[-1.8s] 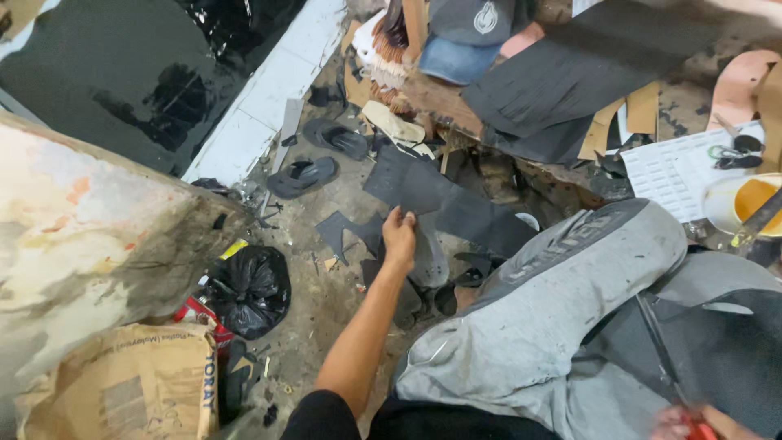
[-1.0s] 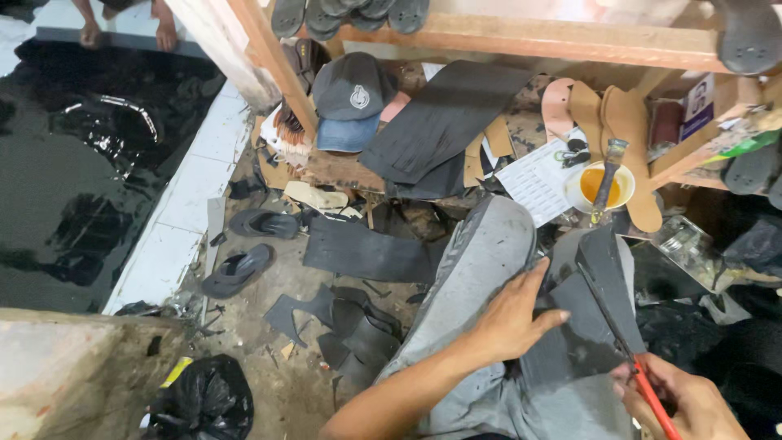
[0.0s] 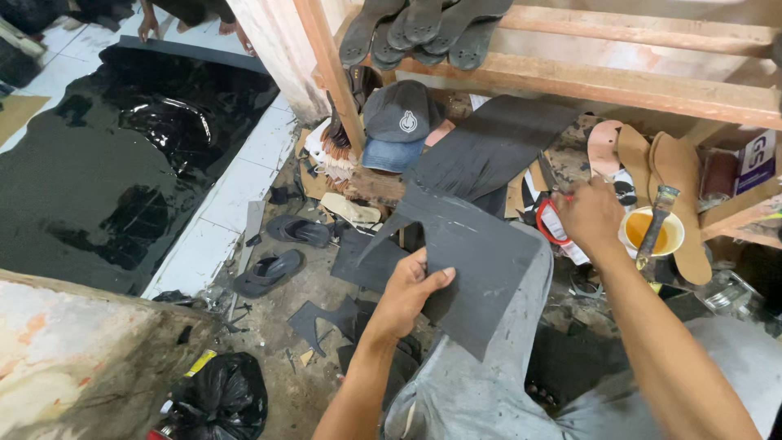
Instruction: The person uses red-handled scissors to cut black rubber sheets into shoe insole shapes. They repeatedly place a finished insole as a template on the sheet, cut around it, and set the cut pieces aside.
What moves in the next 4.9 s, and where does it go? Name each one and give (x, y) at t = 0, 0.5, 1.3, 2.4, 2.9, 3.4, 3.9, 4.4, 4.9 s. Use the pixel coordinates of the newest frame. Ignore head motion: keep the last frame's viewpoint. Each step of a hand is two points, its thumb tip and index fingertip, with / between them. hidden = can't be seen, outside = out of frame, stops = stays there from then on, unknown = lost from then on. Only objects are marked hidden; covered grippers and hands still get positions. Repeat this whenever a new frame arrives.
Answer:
red-handled scissors: (552, 205) (571, 207) (646, 215) stops
notched black rubber sheet: (462, 263) (511, 212) (492, 234) (551, 206) stops
black insole template: outside outside (776, 92) (561, 287) (558, 287) (552, 282) stops
left hand: (453, 273)/(461, 256) (474, 272)/(479, 238) (464, 252)/(480, 245) (492, 230)/(527, 229) stops
right hand: (549, 196)/(565, 195) (548, 227)/(546, 215) outside/(770, 115) (569, 328)/(555, 316) (564, 328)/(550, 314) (559, 327)/(545, 316) stops

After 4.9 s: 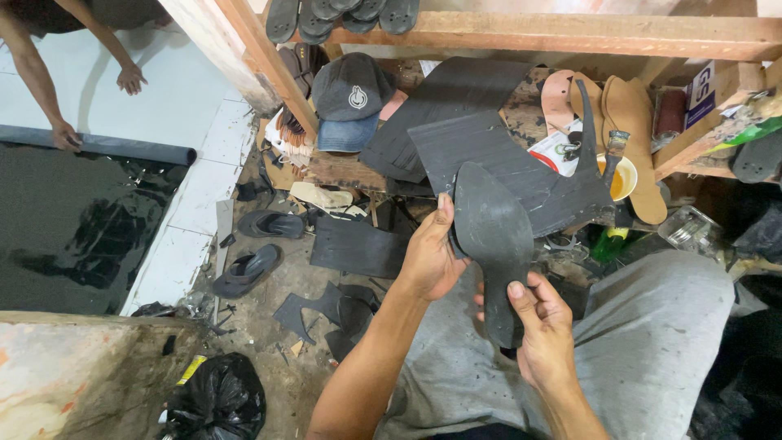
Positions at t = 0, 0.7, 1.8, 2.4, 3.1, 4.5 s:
red-handled scissors: (544, 161) (544, 161) (544, 161) (544, 161) (544, 161) (517, 165)
notched black rubber sheet: (503, 169) (509, 172) (507, 172) (508, 172) (527, 208) (421, 187)
black insole template: (496, 242) (495, 245) (493, 246) (494, 246) (502, 265) (427, 257)
left hand: (440, 199)/(475, 196) (438, 194)/(478, 195) (437, 194)/(480, 196) (441, 194)/(481, 193) (504, 230)/(509, 227) (421, 237)/(419, 230)
right hand: (514, 284)/(501, 275) (517, 287)/(504, 278) (514, 286)/(502, 278) (513, 284)/(502, 277) (528, 271)/(529, 252) (518, 182)/(536, 174)

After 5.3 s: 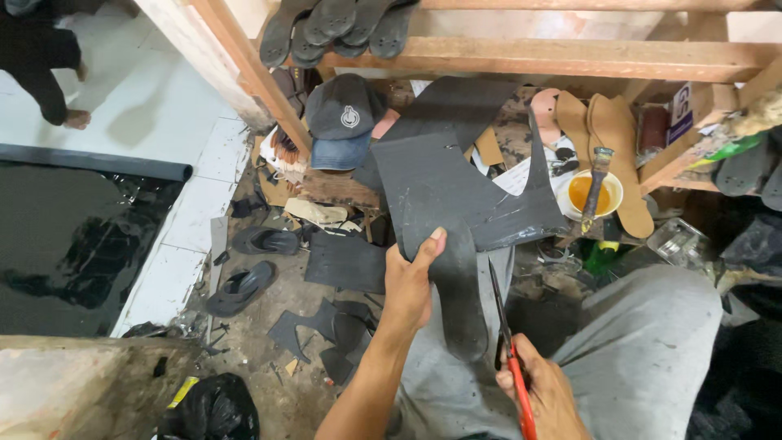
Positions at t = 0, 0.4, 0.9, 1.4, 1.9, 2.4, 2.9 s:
red-handled scissors: (510, 346) (512, 335) (503, 346) (511, 320) (510, 351) (532, 318) (544, 317)
notched black rubber sheet: (458, 196) (471, 204) (454, 182) (500, 207) (473, 190) (539, 227) (567, 236)
black insole template: (456, 279) (461, 287) (432, 247) (466, 277) (438, 257) (481, 295) (492, 299)
left hand: (437, 237)/(440, 229) (450, 244)/(454, 236) (437, 224)/(434, 213) (470, 254)/(471, 242) (450, 232)/(447, 221) (493, 273)/(490, 256) (505, 285)/(505, 268)
right hand: (497, 369)/(505, 366) (503, 358)/(514, 372) (502, 359)/(494, 371) (515, 342)/(488, 335) (547, 361)/(488, 372) (533, 330)/(513, 348) (550, 328)/(525, 353)

